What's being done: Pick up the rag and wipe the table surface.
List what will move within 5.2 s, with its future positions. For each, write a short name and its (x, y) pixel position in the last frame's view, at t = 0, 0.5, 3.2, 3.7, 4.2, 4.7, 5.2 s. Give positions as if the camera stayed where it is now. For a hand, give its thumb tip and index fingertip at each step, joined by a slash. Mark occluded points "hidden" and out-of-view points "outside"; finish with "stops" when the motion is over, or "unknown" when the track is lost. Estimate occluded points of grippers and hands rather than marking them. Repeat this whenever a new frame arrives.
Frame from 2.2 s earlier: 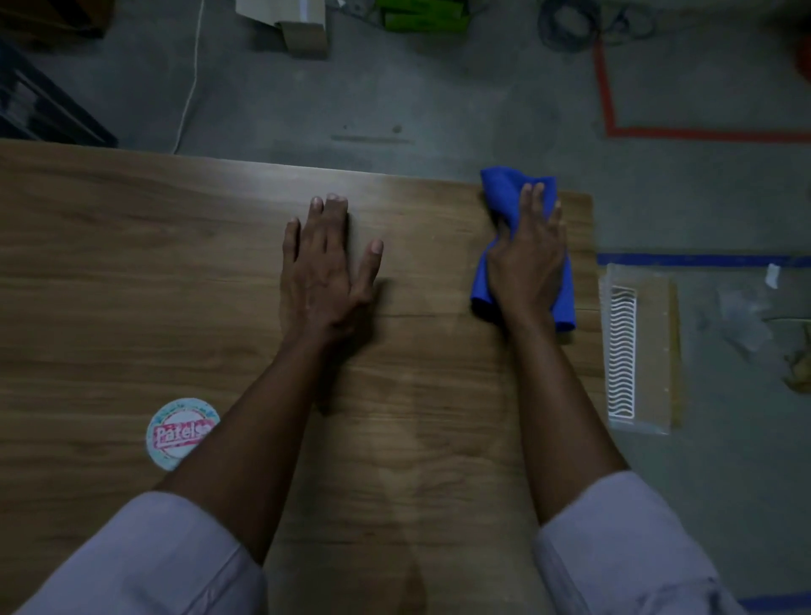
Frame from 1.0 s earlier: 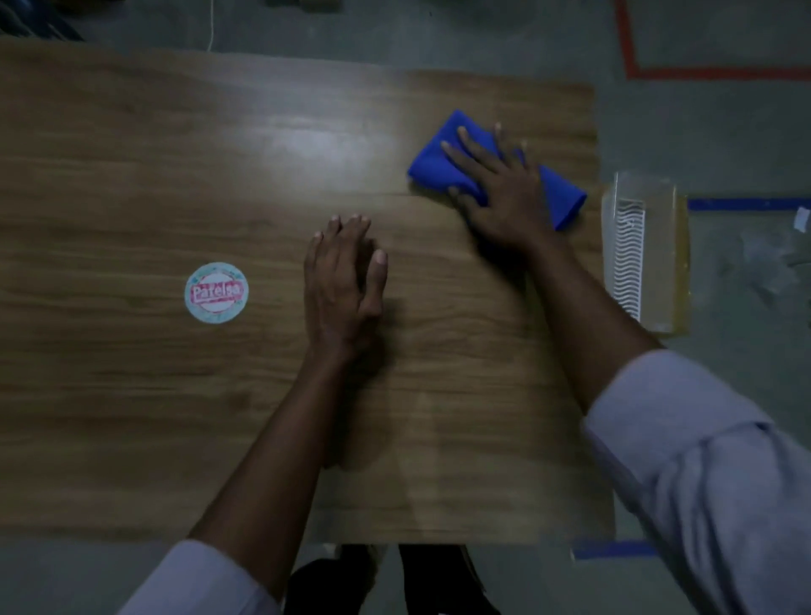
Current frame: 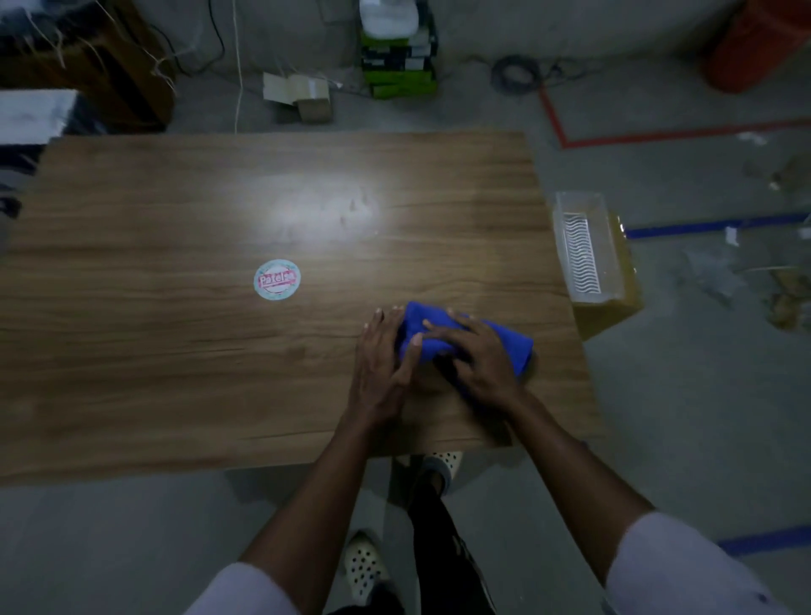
blue rag: (464, 340) (470, 361) (419, 337) (402, 326) (413, 305) (395, 234) (424, 264)
left hand: (414, 339)/(400, 313) (415, 388)/(408, 353) (415, 349)/(407, 311) (391, 345)/(383, 308) (400, 319)/(417, 287) (393, 228)/(397, 211) (422, 263)/(423, 234)
right hand: (446, 358)/(424, 327) (445, 383)/(427, 341) unknown

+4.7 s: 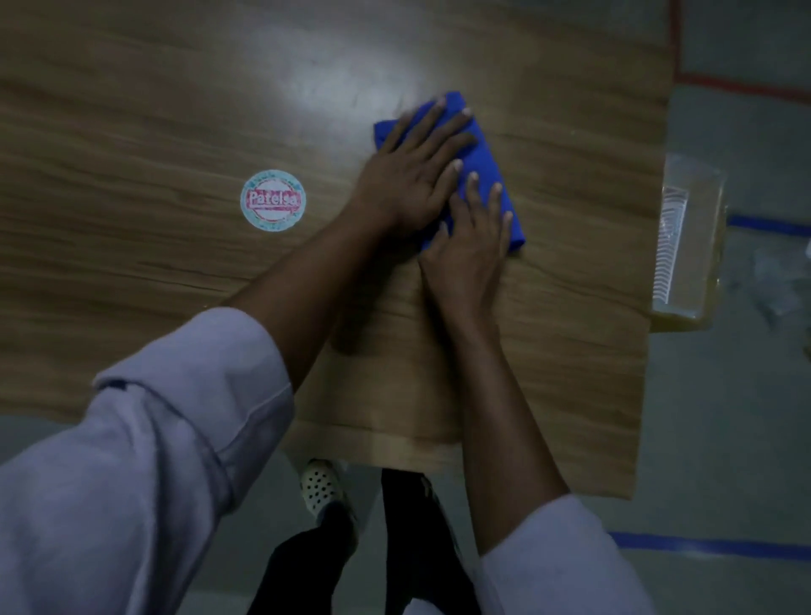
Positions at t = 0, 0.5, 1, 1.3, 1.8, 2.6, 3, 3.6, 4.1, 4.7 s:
blue rag: (450, 175) (477, 229) (382, 119) (496, 156) (457, 105) (510, 136) (515, 61) (594, 81) (516, 87) (529, 109)
left hand: (450, 166)/(460, 138) (476, 228)/(487, 184) (378, 114)/(375, 71) (494, 159)/(499, 115) (459, 104)/(456, 63) (514, 150)/(508, 105) (520, 46)/(514, 30) (411, 73)/(425, 37) (398, 63)/(384, 3) (399, 63)/(389, 10)
right hand: (440, 235)/(456, 192) (480, 293)/(487, 233) (381, 158)/(387, 116) (506, 222)/(502, 163) (473, 155)/(463, 118) (534, 172)/(516, 146) (547, 78)/(535, 47) (554, 59)/(597, 29) (494, 92)/(493, 49) (526, 146)/(497, 86)

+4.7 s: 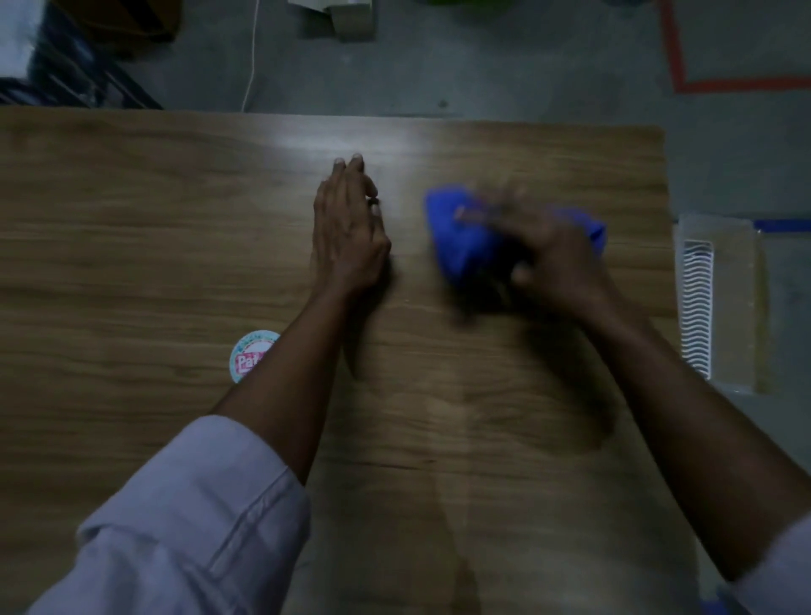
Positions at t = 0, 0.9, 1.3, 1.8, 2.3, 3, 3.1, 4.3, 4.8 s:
blue rag: (507, 235) (493, 315) (499, 345) (464, 573) outside (425, 585) (359, 589) (422, 551) (426, 540)
left hand: (368, 205)/(351, 159) (386, 349)/(377, 303) (353, 449)/(345, 403) (348, 491)/(350, 439) (330, 604)/(334, 538) (273, 547)/(265, 497) (259, 563)/(256, 507) (239, 537)/(224, 477) (250, 548)/(240, 494)
right hand: (511, 269)/(469, 218) (490, 353)/(450, 293) (513, 366)/(501, 313) (502, 606)/(443, 548) outside (391, 572)/(421, 528) (333, 588)/(347, 537) (387, 528)/(419, 488) (424, 541)/(446, 503)

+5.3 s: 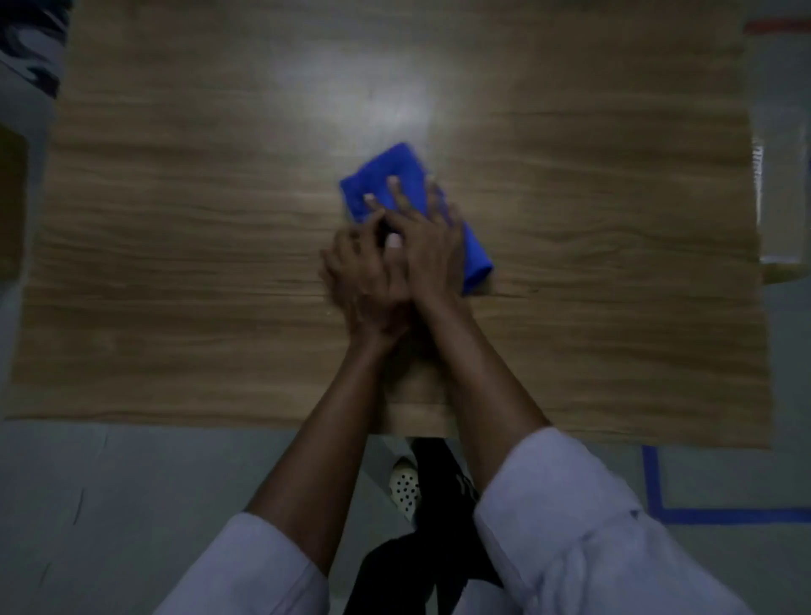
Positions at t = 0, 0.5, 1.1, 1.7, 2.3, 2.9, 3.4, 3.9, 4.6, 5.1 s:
blue rag: (416, 218) (547, 251) (398, 157) (370, 125) (541, 119) (501, 78) (422, 8) (524, 20) (493, 9) (436, 150)
left hand: (391, 238)/(376, 224) (357, 169)/(360, 157) (342, 182)/(343, 156) (346, 168)/(319, 137) (377, 100)/(373, 78) (385, 34)/(377, 17) (394, 22)/outside (399, 29)/(366, 3) (391, 22)/(366, 2) (362, 22)/(368, 15)
right hand: (383, 231)/(372, 196) (519, 231)/(542, 205) (415, 149)/(417, 137) (358, 135)/(350, 92) (490, 115)/(523, 77) (449, 94)/(491, 51) (396, 34)/outside (498, 15)/outside (474, 2)/outside (450, 189)/(404, 149)

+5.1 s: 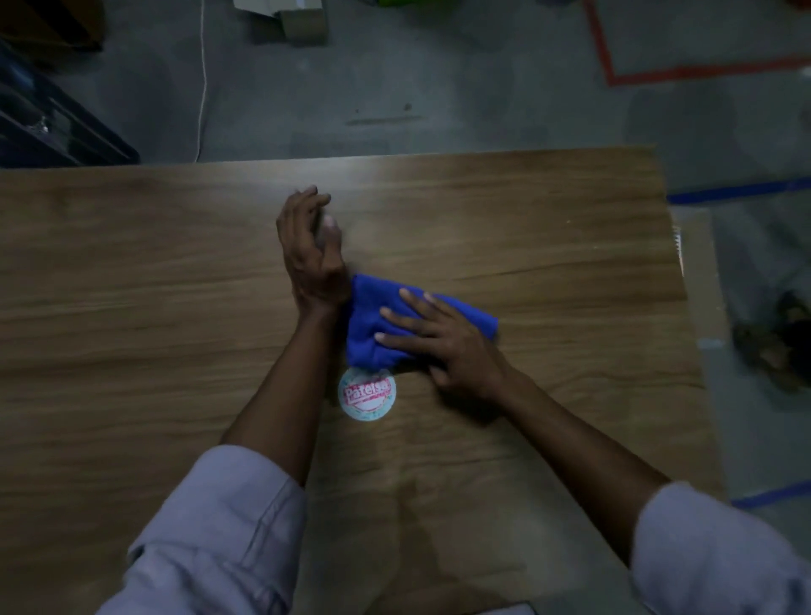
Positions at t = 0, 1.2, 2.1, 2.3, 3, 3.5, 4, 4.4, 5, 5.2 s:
blue rag: (413, 325) (421, 397) (487, 403) (508, 328) (503, 472) (571, 569) (453, 593) (387, 613) (395, 557) (336, 555)
left hand: (328, 221)/(330, 206) (369, 390)/(347, 353) (385, 423)/(364, 387) (393, 461)/(367, 420) (411, 539)/(373, 491) (391, 564)/(374, 509) (340, 576)/(340, 543) outside/(322, 602) (312, 573)/(297, 533) (287, 560)/(260, 509)
right hand: (432, 360)/(382, 329) (409, 436)/(378, 406) (453, 422)/(450, 378) (469, 334)/(478, 297) (469, 478)/(473, 433) (548, 565)/(555, 528) (449, 608)/(433, 584) outside/(367, 589) (359, 575)/(366, 528) (306, 604)/(290, 552)

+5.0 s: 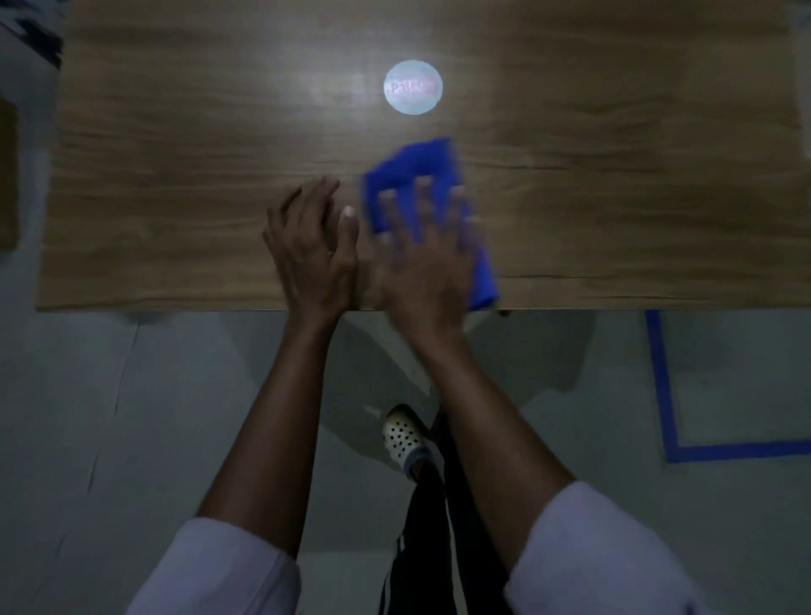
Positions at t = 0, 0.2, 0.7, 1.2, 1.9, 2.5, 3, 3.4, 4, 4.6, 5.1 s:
blue rag: (430, 226) (371, 221) (380, 209) (474, 62) outside outside outside outside outside outside outside
left hand: (347, 209)/(335, 185) (324, 196)/(302, 171) (347, 203)/(303, 159) (391, 82)/(378, 63) (400, 68)/(366, 41) (420, 1)/outside outside outside outside outside outside
right hand: (392, 239)/(404, 186) (338, 256)/(327, 212) (347, 243)/(332, 207) (438, 76)/(436, 37) (439, 20)/outside (428, 28)/outside (395, 48)/(372, 11) outside outside outside (471, 2)/outside

